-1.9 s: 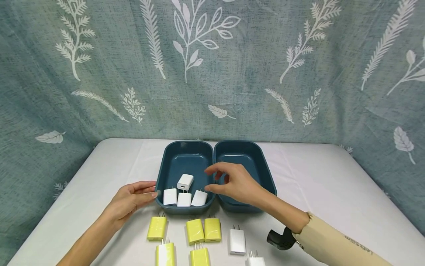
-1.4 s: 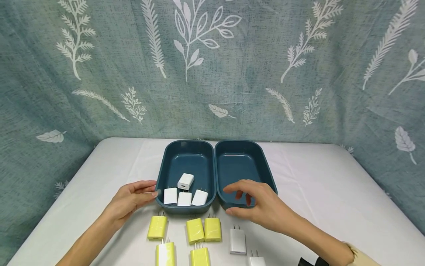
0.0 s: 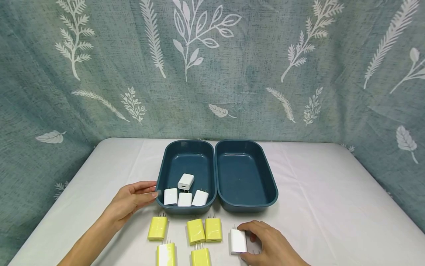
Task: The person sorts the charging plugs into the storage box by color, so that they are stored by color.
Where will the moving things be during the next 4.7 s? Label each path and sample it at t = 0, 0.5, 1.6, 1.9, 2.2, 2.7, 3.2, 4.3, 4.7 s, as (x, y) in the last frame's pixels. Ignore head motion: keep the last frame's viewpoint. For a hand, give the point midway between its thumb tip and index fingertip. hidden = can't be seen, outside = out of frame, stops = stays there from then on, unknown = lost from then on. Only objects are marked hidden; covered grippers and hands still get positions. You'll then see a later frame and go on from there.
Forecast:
white charging plug: (238, 241) (238, 240) (227, 201) (218, 184) (210, 172) (202, 168) (206, 179) stops
right hand: (241, 240) (241, 239) (233, 199) (225, 184) (216, 173) (209, 167) (208, 171) (216, 170) (229, 176)

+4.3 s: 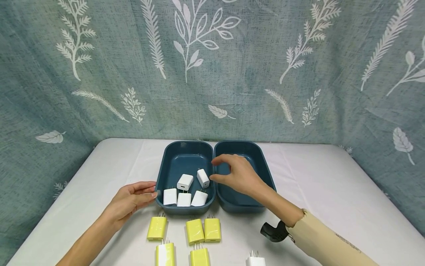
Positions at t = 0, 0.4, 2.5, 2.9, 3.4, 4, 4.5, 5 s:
white charging plug: (256, 262) (256, 262) (258, 260) (260, 256) (259, 234) (241, 190) (219, 181) (195, 177)
right hand: (216, 170) (228, 176) (264, 258) (265, 252) (265, 230) (248, 190) (226, 180) (203, 176)

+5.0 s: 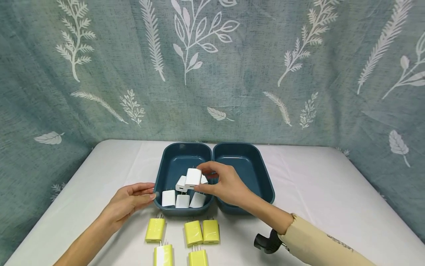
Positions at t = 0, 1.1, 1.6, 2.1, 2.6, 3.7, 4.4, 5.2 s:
white charging plug: (193, 178) (167, 177) (168, 175) (172, 177) stops
right hand: (202, 178) (176, 174) (177, 172) (174, 173) (175, 176) (215, 224) (218, 229) (221, 228)

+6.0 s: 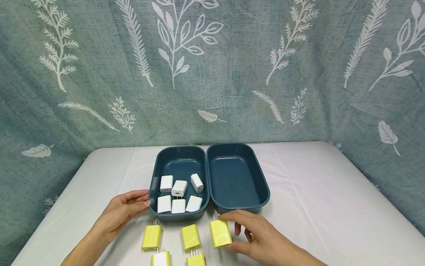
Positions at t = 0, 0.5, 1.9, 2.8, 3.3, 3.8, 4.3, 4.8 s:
yellow charging plug: (220, 233) (228, 211) (223, 195) (229, 198) stops
right hand: (225, 229) (234, 208) (228, 193) (225, 190) (219, 202) (203, 227) (198, 257) (200, 256)

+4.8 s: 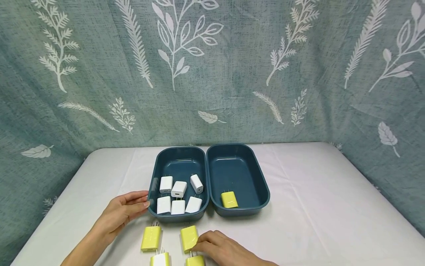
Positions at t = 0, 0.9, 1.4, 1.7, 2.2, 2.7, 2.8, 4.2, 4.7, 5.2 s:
yellow charging plug: (195, 262) (196, 263) (200, 262) (209, 254) (232, 209) (243, 187) (243, 187) (246, 198) stops
right hand: (200, 257) (202, 260) (207, 258) (214, 248) (238, 207) (248, 185) (248, 184) (242, 187) (229, 200) (213, 227)

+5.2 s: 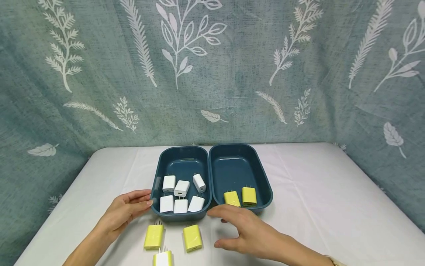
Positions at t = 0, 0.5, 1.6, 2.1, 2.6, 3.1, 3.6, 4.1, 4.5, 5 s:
yellow charging plug: (193, 238) (193, 238) (196, 240) (204, 242) (218, 224) (230, 190) (227, 179) (221, 186) stops
right hand: (215, 226) (204, 237) (202, 235) (211, 237) (224, 221) (237, 189) (233, 178) (227, 181) stops

